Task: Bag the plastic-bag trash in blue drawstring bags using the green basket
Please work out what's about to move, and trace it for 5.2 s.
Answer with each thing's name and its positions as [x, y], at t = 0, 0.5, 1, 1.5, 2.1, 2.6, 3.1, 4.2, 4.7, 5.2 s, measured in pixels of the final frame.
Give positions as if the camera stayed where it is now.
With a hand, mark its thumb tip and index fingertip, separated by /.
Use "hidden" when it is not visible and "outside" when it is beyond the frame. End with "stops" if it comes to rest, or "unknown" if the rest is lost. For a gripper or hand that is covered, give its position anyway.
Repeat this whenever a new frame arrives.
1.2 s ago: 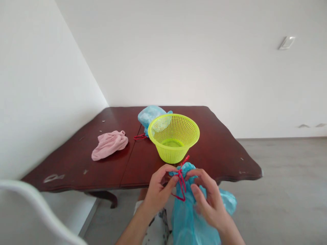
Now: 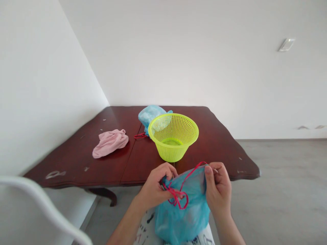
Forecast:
blue drawstring bag with red ties: [183, 208] [183, 208] [187, 206] [186, 209] [183, 205] [173, 209] [176, 209] [184, 215] [180, 217] [179, 213]
crumpled orange and white plastic trash: hidden hidden hidden hidden hidden [172, 203] [176, 212] hidden hidden hidden
left hand: [183, 195]/[169, 183] [185, 194]/[180, 188] [165, 185]/[159, 196] [167, 183]/[171, 174] [180, 169]/[180, 172] [170, 158]/[173, 152] [168, 147]/[170, 148] [177, 160]/[177, 161] [188, 166]/[183, 168] [184, 168]/[181, 168]
right hand: [208, 165]/[207, 172] [206, 164]/[205, 171] [226, 162]/[222, 167] [216, 161]/[214, 167] [201, 178]/[199, 168] [184, 195]/[187, 208] [191, 214]/[198, 197] unknown

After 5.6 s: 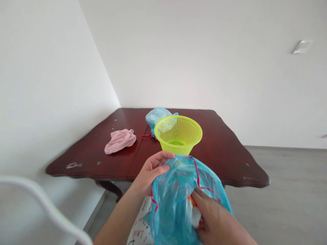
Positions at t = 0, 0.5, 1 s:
blue drawstring bag with red ties: [184, 199] [200, 186] [199, 190]
crumpled orange and white plastic trash: [196, 212] [231, 187] [198, 186]
left hand: [173, 167]/[174, 158] [158, 151]/[163, 150] [184, 182]/[185, 159]
right hand: [194, 220]/[179, 196] [211, 199]/[207, 183] [214, 197]/[193, 173]

